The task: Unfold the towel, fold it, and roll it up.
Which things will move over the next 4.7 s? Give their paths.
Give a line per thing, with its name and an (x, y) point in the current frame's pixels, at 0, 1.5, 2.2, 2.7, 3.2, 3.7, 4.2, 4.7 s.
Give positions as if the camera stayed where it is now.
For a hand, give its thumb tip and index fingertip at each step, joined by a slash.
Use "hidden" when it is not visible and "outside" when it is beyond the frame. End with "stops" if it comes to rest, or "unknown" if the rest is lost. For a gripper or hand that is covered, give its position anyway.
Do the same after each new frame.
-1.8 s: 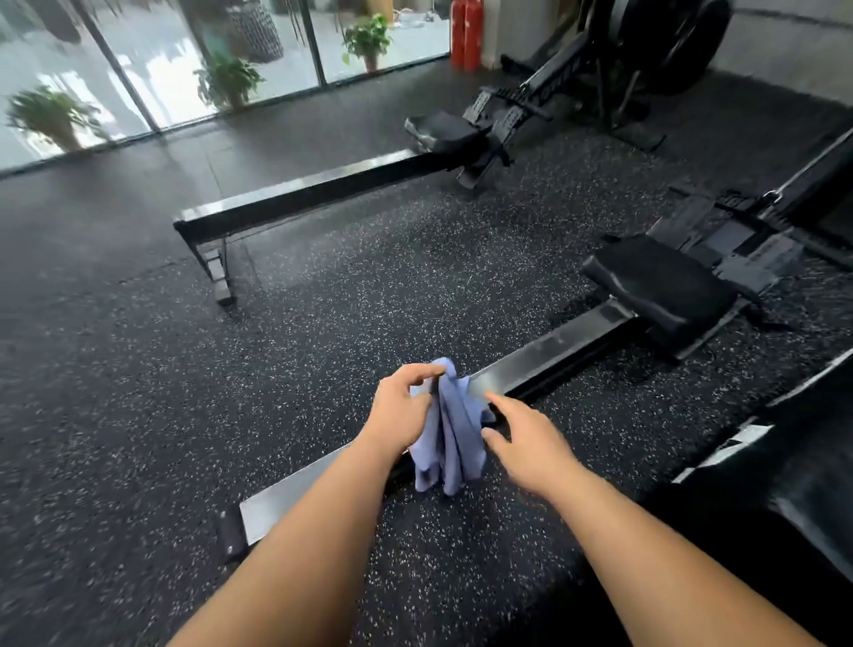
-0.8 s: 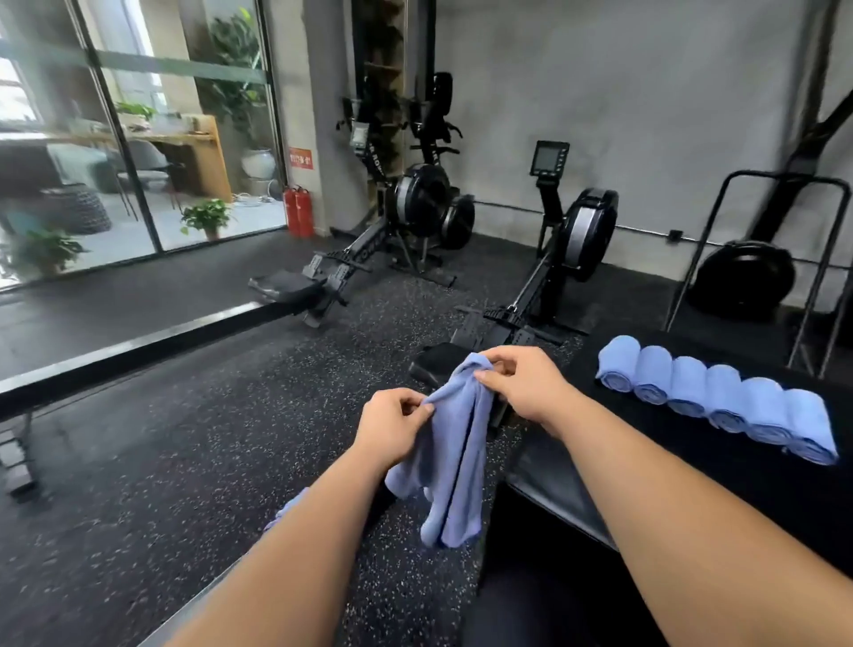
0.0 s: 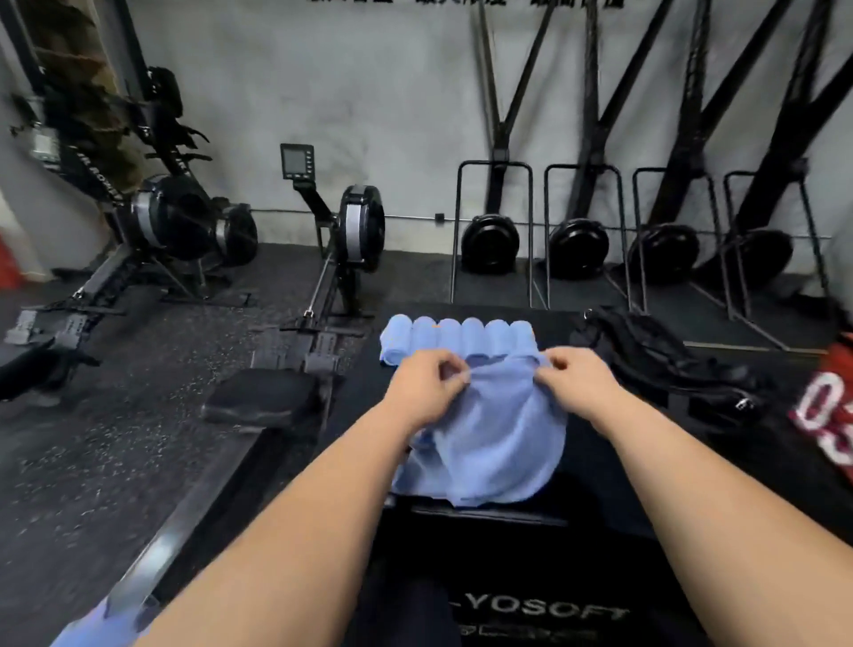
light blue towel: (490, 430) (513, 466) (514, 468) (523, 470) (524, 462) (511, 460) (504, 456) (518, 445)
left hand: (465, 380)/(466, 381) (497, 461)/(489, 442) (506, 450)/(480, 425) (513, 438)/(501, 428) (508, 436)/(494, 428) (499, 414)/(474, 394) (480, 417)/(467, 392) (475, 479)/(467, 462)
right hand: (538, 376)/(536, 379) (537, 426)/(557, 423) (538, 439)/(550, 431) (546, 408)/(541, 407) (551, 406)/(559, 390) (522, 406)/(533, 394) (526, 406)/(535, 398) (528, 508)/(533, 481)

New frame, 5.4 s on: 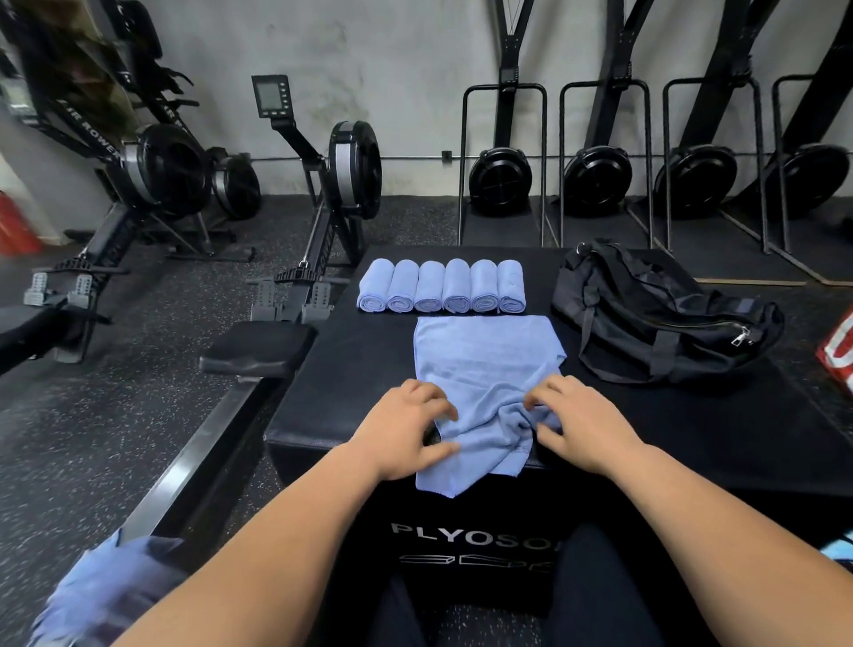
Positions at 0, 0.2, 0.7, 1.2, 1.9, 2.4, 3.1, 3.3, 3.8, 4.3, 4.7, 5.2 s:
light blue towel: (485, 394) (487, 390) (489, 392) (487, 388) (487, 378) (493, 373) (490, 383) (487, 405) (489, 413) (489, 413) (491, 414) (489, 395)
left hand: (458, 449)/(455, 419) (465, 463)/(466, 438) (429, 410)/(433, 390) (432, 410)/(438, 393) (440, 427)/(436, 405) (417, 362)/(424, 352) (440, 414)/(442, 386) (428, 431)/(434, 411) (420, 415)/(426, 403) (420, 385)/(410, 384) (411, 359)/(402, 365) (409, 325)/(408, 331)
right hand: (538, 429)/(532, 411) (532, 431)/(528, 415) (548, 409)/(535, 402) (521, 416)/(529, 413) (523, 420)/(532, 414) (575, 375)/(574, 387) (545, 415)/(539, 403) (546, 438)/(543, 434) (548, 420)/(552, 391) (557, 405)/(554, 395) (566, 360)/(561, 348) (551, 334)/(549, 327)

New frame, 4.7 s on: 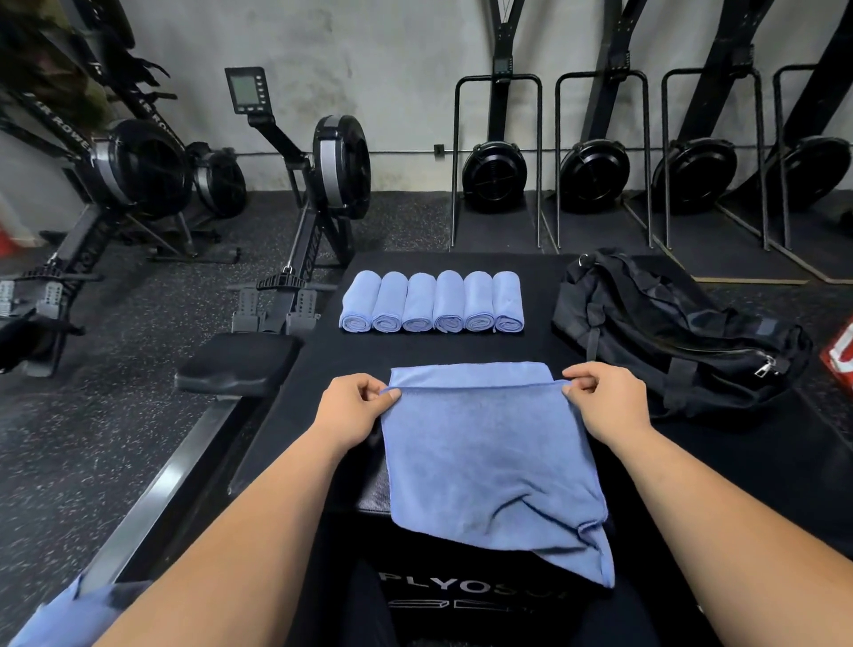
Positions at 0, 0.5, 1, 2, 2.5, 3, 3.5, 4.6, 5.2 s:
light blue towel: (488, 458) (485, 431) (478, 429) (479, 431) (478, 431) (479, 426) (487, 401) (473, 326) (467, 354)
left hand: (397, 395)/(387, 401) (395, 352)/(394, 359) (396, 367)/(393, 368) (398, 369)/(392, 368) (393, 369)/(391, 371) (390, 364)/(386, 368) (384, 326)/(382, 323) (331, 186)/(321, 189) (375, 187)/(364, 191)
right hand: (570, 393)/(564, 380) (553, 360)/(550, 352) (545, 366)/(544, 365) (540, 366)/(542, 363) (538, 368)/(540, 370) (548, 363)/(547, 367) (587, 324)/(570, 312) (644, 181)/(640, 176) (646, 201)/(646, 198)

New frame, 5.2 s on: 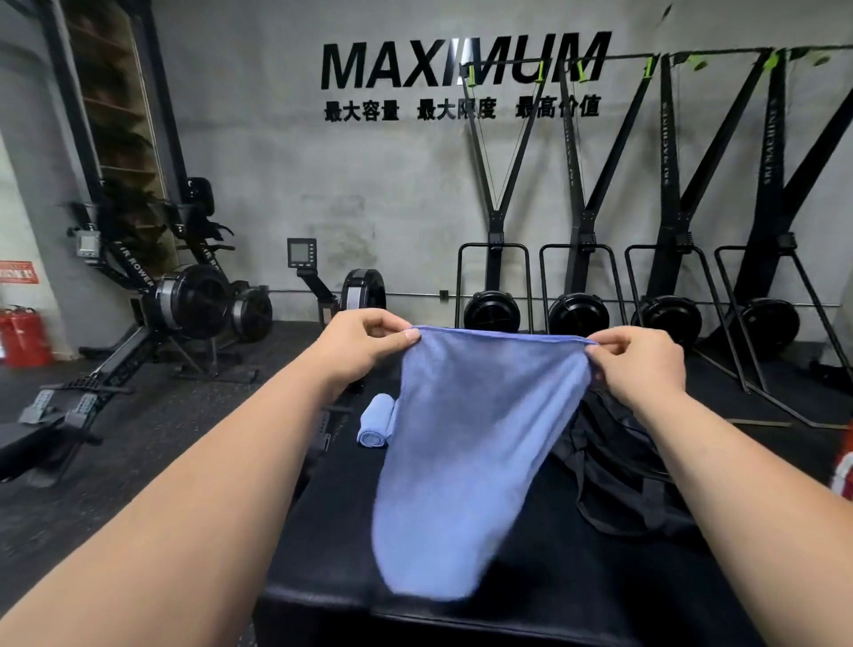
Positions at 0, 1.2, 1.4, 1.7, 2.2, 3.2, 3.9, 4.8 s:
light blue towel: (469, 454) (488, 575) (483, 567) (481, 560) (478, 555) (482, 532) stops
left hand: (413, 338)/(405, 339) (394, 431)/(394, 435) (397, 468)/(398, 472) (399, 458)/(404, 462) (457, 512)/(437, 484) (389, 551)/(398, 541) (401, 595)/(402, 567) (405, 618)/(398, 603)
right hand: (585, 352)/(584, 351) (579, 449)/(577, 445) (566, 479)/(568, 478) (561, 469)/(556, 470) (496, 510)/(515, 489) (463, 568)/(475, 529) stops

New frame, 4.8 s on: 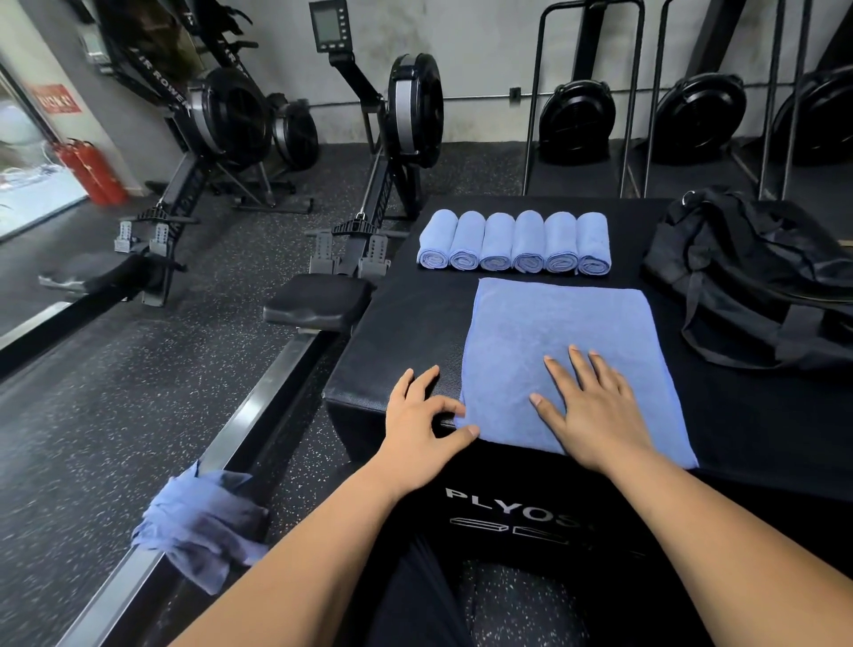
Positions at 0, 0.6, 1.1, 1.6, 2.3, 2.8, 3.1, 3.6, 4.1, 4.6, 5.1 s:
light blue towel: (566, 360) (566, 361) (564, 360) (562, 364) (567, 366) (569, 356) (569, 354) (570, 354) (566, 384) (563, 364) (558, 360)
left hand: (476, 431)/(468, 417) (469, 433)/(451, 429) (456, 415)/(444, 411) (511, 423)/(490, 367) (500, 447)/(510, 389) (482, 405)/(488, 389) (472, 386)/(478, 380) (458, 381)/(465, 395) (456, 389)/(447, 416) (459, 317)/(464, 331) (463, 341)/(466, 321)
right hand: (537, 393)/(554, 353) (538, 392)/(554, 353) (538, 393)/(554, 353) (586, 407)/(595, 365) (633, 471)/(639, 402) (661, 443)/(661, 429) (675, 439)/(680, 428) (684, 420)/(690, 422) (707, 416)/(705, 423) (680, 328)/(684, 321) (660, 346)/(655, 329)

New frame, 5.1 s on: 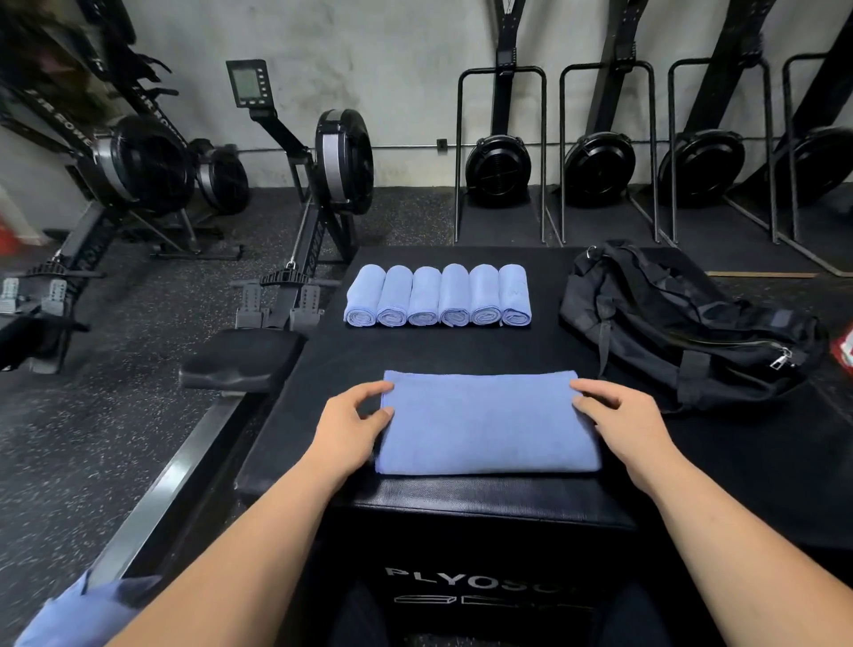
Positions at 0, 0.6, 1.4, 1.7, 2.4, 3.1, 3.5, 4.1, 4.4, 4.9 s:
light blue towel: (485, 423) (478, 416) (480, 420) (478, 420) (484, 424) (488, 409) (494, 400) (489, 403) stops
left hand: (389, 410)/(391, 388) (396, 416)/(390, 380) (448, 417)/(440, 384) (453, 425)/(434, 387) (473, 441)/(447, 394) (453, 423)/(438, 392) (452, 424)/(448, 392) (459, 450)/(462, 411) (458, 463)/(467, 435) (465, 476)/(450, 458)
right hand: (577, 402)/(572, 385) (571, 413)/(561, 380) (509, 422)/(516, 390) (496, 420)/(507, 387) (494, 421)/(510, 382) (461, 408)/(473, 388) (483, 410)/(498, 382) (517, 456)/(519, 407) (531, 471)/(532, 425) (541, 483)/(543, 466)

